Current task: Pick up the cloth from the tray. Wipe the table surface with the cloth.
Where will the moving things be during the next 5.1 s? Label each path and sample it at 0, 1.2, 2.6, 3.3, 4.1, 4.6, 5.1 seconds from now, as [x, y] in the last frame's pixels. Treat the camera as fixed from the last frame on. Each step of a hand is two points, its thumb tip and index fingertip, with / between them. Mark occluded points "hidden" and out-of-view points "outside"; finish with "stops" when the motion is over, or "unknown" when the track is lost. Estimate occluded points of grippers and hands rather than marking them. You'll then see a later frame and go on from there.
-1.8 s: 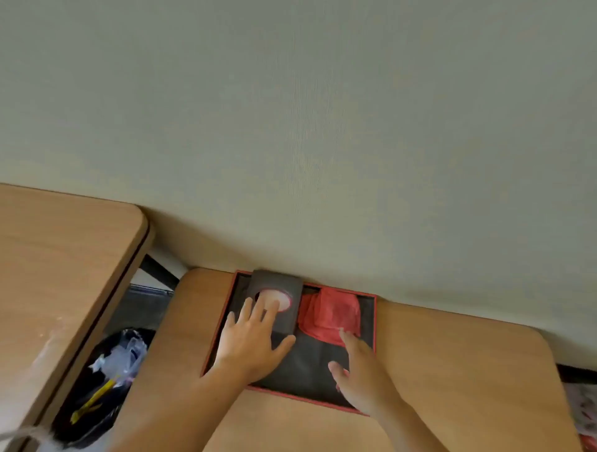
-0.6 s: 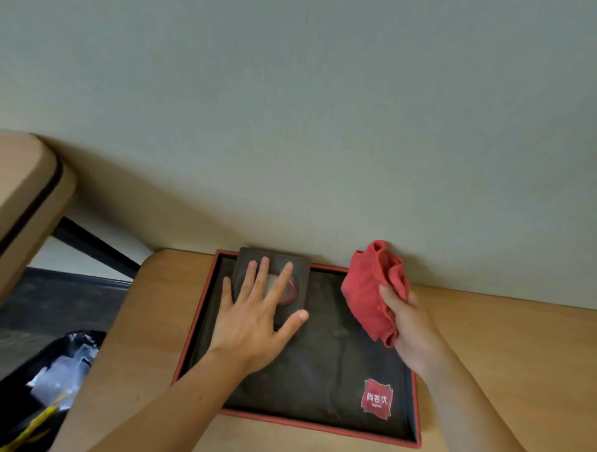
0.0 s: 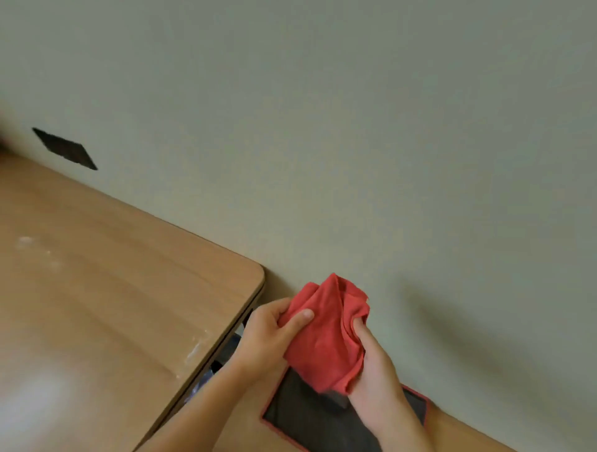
red cloth: [326, 333] outside [69, 253] [79, 250] [7, 234] outside [42, 244]
left hand: [314, 310]/[316, 312] outside outside outside outside stops
right hand: [351, 316]/[326, 309] outside [61, 255]/[87, 259] [70, 251]/[95, 252] outside/[17, 232] outside [50, 244]/[42, 242]

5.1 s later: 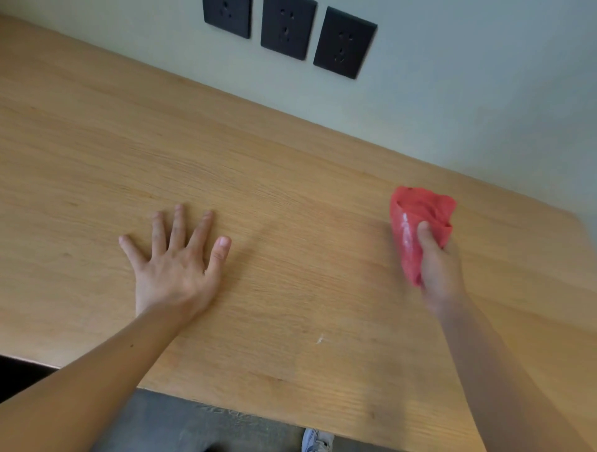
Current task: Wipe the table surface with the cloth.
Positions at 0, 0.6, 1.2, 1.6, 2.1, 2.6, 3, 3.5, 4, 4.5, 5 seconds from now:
red cloth: [419, 226] [327, 325] [296, 200] [274, 235] [321, 287] [384, 201] [266, 241] [384, 278] [336, 199] [252, 298] [300, 223]
right hand: [416, 223]/[406, 222] [312, 361]/[312, 314] [285, 204]/[304, 175] [261, 250]/[267, 216] [315, 303]/[317, 263] [372, 187]/[386, 178] [246, 254]/[253, 222] [382, 282]/[390, 257] [319, 191]/[330, 175] [236, 306]/[236, 270] [287, 227]/[292, 206]

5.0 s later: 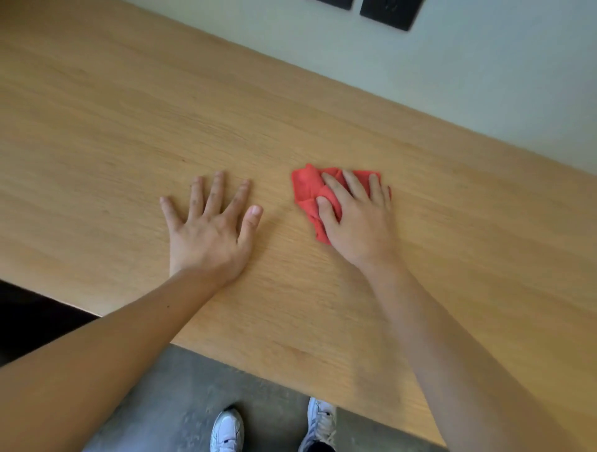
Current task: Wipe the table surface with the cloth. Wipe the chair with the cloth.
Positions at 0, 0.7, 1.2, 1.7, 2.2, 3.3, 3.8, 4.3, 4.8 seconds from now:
red cloth: [336, 196] [275, 315] hidden hidden outside outside outside outside outside
left hand: [255, 205]/[246, 178] [196, 287]/[234, 287] unknown
right hand: [322, 199]/[329, 178] [263, 318]/[258, 309] unknown

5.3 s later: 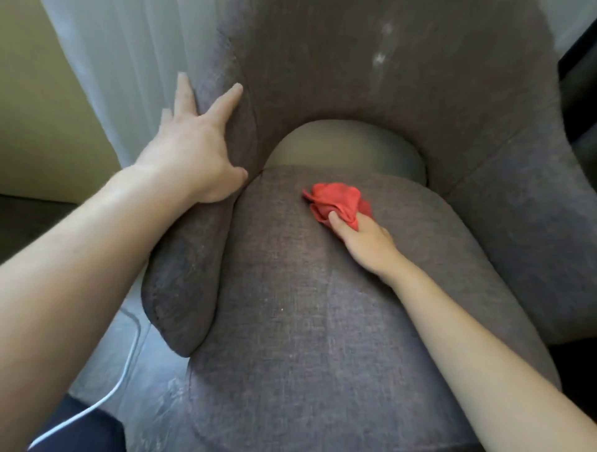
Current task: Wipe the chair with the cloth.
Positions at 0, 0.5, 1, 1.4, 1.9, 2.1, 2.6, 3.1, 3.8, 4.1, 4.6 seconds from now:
red cloth: [337, 204] [283, 325] [505, 254] [438, 216] [335, 225] [298, 249] [487, 174] [383, 209] [273, 287] [384, 201] outside
left hand: [245, 175]/[238, 82] [214, 174]/[232, 83] [208, 168]/[230, 84] [214, 165]/[231, 90] [212, 163]/[229, 88] [212, 163]/[231, 89] [215, 165]/[234, 97] [217, 163]/[236, 96] [219, 166]/[237, 97] [238, 154]/[228, 55] outside
right hand: [332, 211]/[330, 207] [289, 364]/[274, 324] [544, 229]/[503, 219] [430, 225]/[433, 216] [327, 241]/[326, 218] [295, 268]/[287, 240] [529, 144]/[479, 147] [354, 221]/[363, 198] [279, 298]/[262, 249] [431, 162]/[379, 163] outside

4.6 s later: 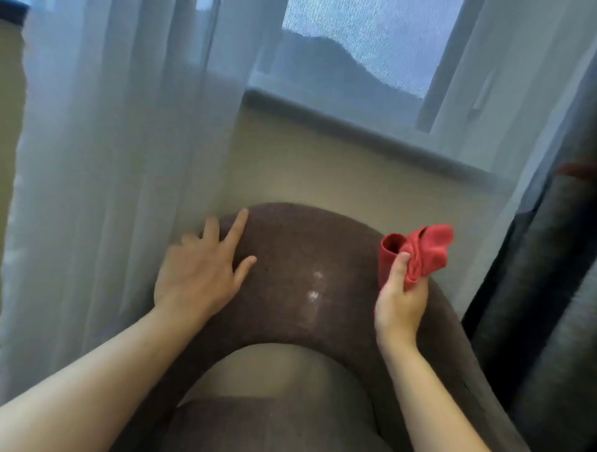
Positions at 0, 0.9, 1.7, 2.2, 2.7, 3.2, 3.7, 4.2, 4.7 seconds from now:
red cloth: [413, 253] [312, 333] [342, 271] [308, 332] [394, 296] [324, 294] [277, 383] outside [460, 321]
left hand: [254, 257]/[239, 212] [259, 265]/[244, 220] [260, 259]/[243, 217] [259, 250]/[245, 213] [257, 251]/[243, 214] [258, 248]/[247, 212] [258, 253]/[243, 214] [262, 255]/[248, 216] [259, 251]/[236, 224]
right hand: [410, 251]/[400, 246] [292, 351]/[299, 320] [312, 276]/[351, 256] [279, 351]/[303, 310] [396, 284]/[387, 276] [299, 307]/[315, 278] [277, 390]/[276, 361] [285, 446]/[271, 432] [494, 303]/[464, 284]

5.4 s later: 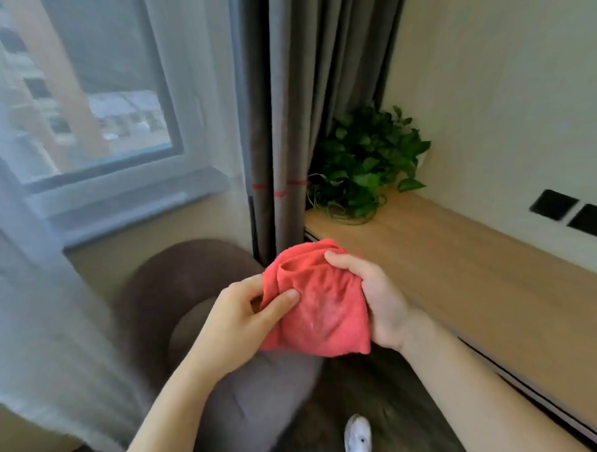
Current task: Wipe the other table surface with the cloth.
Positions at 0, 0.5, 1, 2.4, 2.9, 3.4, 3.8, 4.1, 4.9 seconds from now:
red cloth: [315, 300] outside hidden outside outside outside outside outside outside
left hand: [299, 290]/[296, 295] outside unknown
right hand: [321, 257]/[298, 267] outside unknown

